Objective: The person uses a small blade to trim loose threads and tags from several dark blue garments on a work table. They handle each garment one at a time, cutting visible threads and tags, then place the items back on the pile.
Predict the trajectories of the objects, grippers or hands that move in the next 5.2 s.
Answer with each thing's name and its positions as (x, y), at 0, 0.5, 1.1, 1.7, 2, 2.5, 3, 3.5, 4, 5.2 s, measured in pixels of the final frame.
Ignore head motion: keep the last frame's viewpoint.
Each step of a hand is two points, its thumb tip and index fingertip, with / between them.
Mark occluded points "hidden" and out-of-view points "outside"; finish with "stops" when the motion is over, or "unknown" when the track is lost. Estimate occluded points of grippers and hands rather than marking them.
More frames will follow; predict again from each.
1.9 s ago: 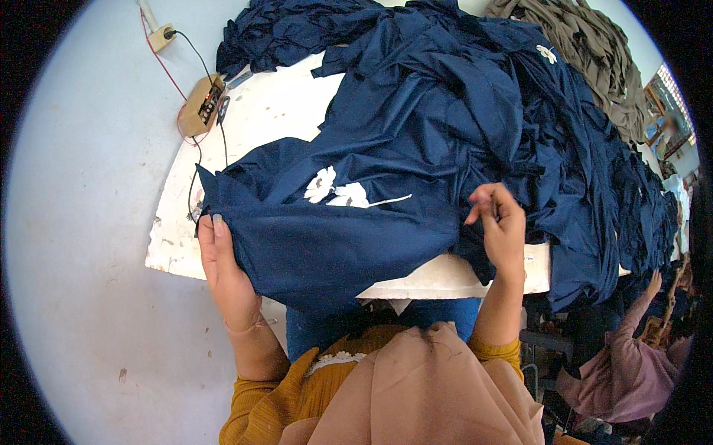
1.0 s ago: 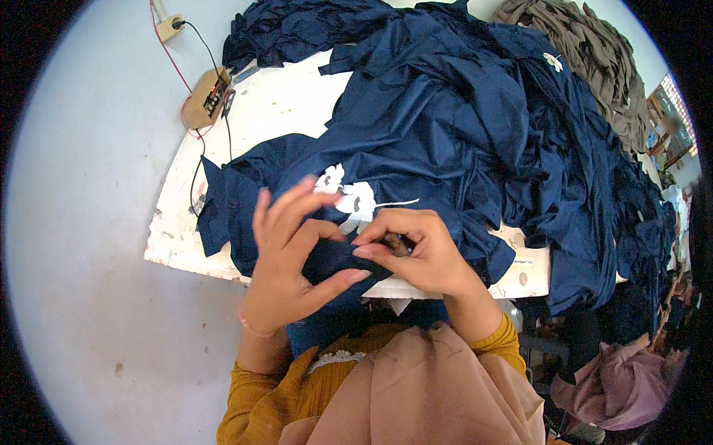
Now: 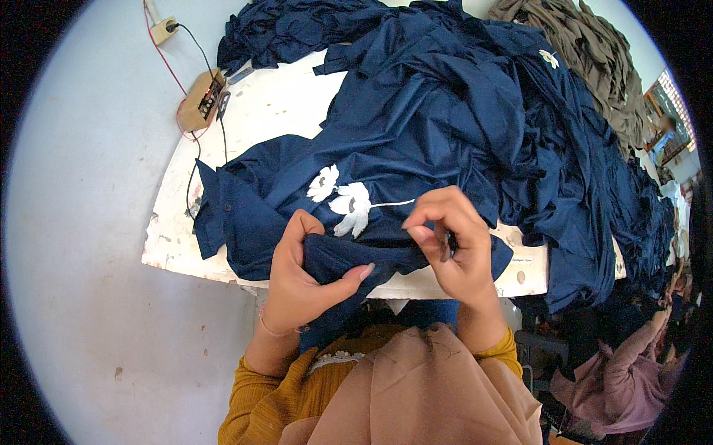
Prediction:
small metal thread snips: (446, 243) (504, 222) (452, 242) (459, 237) (458, 236) (432, 265) (461, 255) (450, 264) (414, 258) (450, 274)
left hand: (368, 266)/(326, 242) (329, 280)/(282, 289) (196, 201)/(181, 223) (389, 271)/(377, 236) (382, 264)/(361, 241) (386, 266)/(359, 241) (384, 266)/(357, 221) (390, 271)/(362, 222) (389, 269)/(354, 227) (389, 265)/(352, 226)
right hand: (409, 241)/(406, 228) (474, 209)/(493, 177) (430, 247)/(428, 237) (431, 237)/(426, 239) (429, 239)/(424, 240) (406, 246)/(405, 240) (425, 248)/(432, 243) (410, 270)/(414, 260) (413, 272)/(417, 247) (420, 246)/(425, 231)

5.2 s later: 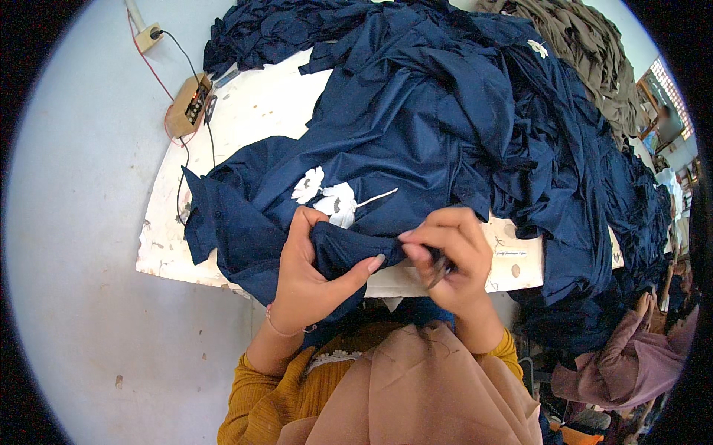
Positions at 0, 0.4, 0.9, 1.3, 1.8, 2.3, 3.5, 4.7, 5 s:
small metal thread snips: (439, 269) (440, 287) (430, 295) (433, 262) (396, 285) (443, 245) (426, 289) (446, 260) (428, 269)
left hand: (377, 261)/(337, 224) (376, 262)/(336, 224) (360, 292)/(327, 298) (369, 259)/(335, 244) (370, 254)/(331, 226) (369, 255)/(331, 225) (357, 296)/(327, 299) stops
right hand: (407, 242)/(412, 225) (405, 272)/(404, 258) (401, 265)/(403, 260) (395, 250)/(402, 239) (392, 261)/(391, 238) (399, 240)/(400, 226) (390, 269)/(387, 256) (408, 241)/(416, 233) (396, 251)/(402, 240)

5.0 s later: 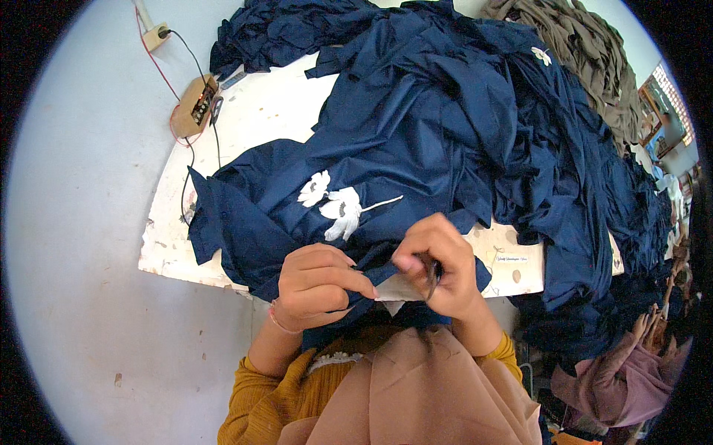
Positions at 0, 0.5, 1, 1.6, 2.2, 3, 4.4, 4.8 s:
navy shirt with white flowers: (354, 206) (351, 211) (343, 229) (342, 250) (402, 199) (481, 146) hidden hidden
small metal thread snips: (431, 276) (400, 249) (415, 220) hidden hidden hidden (437, 220) (465, 189)
navy long-sleeved shirt: hidden hidden (357, 50) (357, 50) (357, 50) (387, 58) (365, 246) (387, 255)
left hand: (362, 299)/(328, 305) (268, 236)/(236, 265) (330, 251)/(321, 220) (280, 225)/(256, 179) (324, 238)/(331, 213) (307, 238)/(276, 209) (323, 221)/(318, 188) (318, 183)/(308, 176)
right hand: (400, 257)/(406, 247) (395, 260)/(385, 228) (389, 249)/(396, 179) (356, 321)/(334, 250) (474, 217)/(477, 210) (393, 92)/(405, 84) (434, 227)/(418, 198) (449, 191)/(441, 157)

